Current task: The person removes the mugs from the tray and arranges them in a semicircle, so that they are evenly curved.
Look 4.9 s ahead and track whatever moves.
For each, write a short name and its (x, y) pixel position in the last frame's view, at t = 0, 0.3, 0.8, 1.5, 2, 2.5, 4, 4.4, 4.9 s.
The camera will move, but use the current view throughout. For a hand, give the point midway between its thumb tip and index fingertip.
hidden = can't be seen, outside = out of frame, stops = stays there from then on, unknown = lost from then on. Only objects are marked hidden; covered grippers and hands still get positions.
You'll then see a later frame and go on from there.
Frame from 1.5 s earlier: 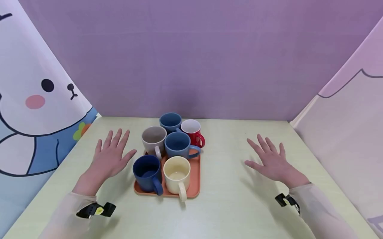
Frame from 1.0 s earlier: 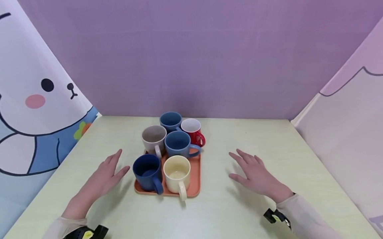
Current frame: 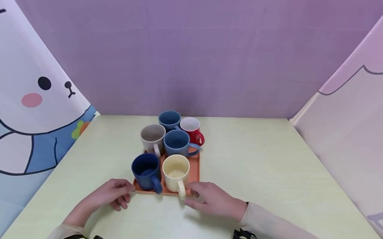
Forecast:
cream mug: (177, 173) (176, 173) (176, 173) (179, 173) (188, 170) (205, 164) (225, 146) (224, 141) (220, 139)
right hand: (183, 200) (179, 201) (177, 199) (186, 197) (198, 194) (214, 187) (229, 162) (227, 156) (224, 154)

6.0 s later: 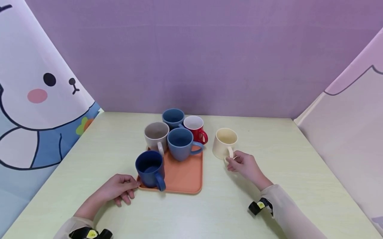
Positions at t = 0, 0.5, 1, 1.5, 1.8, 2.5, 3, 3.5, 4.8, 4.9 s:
right hand: (227, 161) (231, 157) (228, 153) (213, 152) (204, 150) (197, 150) (197, 153) (194, 157) (197, 160) (197, 159)

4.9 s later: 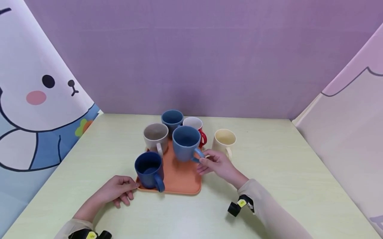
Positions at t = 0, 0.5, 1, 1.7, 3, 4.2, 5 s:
slate blue mug: (186, 143) (196, 136) (213, 122) (241, 113) (241, 127) (237, 131) (237, 130)
right hand: (197, 160) (208, 155) (224, 143) (248, 133) (244, 141) (240, 144) (247, 141)

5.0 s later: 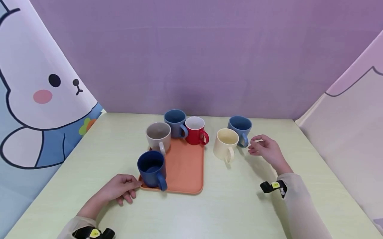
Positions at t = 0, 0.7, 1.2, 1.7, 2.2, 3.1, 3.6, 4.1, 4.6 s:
right hand: (250, 141) (236, 136) (216, 138) (205, 136) (201, 138) (199, 143) stops

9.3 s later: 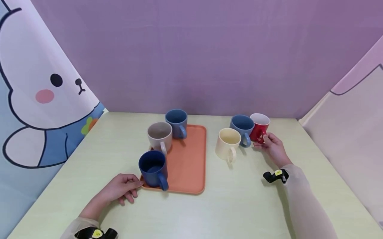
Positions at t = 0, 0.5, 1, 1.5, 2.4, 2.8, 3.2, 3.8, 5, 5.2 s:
navy blue mug: (153, 169) (153, 169) (153, 169) (153, 169) (153, 169) (153, 169) (153, 169) (153, 168) (164, 168) (167, 167)
right hand: (260, 136) (259, 138) (263, 139) (258, 143) (212, 168) (187, 184) (167, 191) (163, 191) (180, 181) (184, 179)

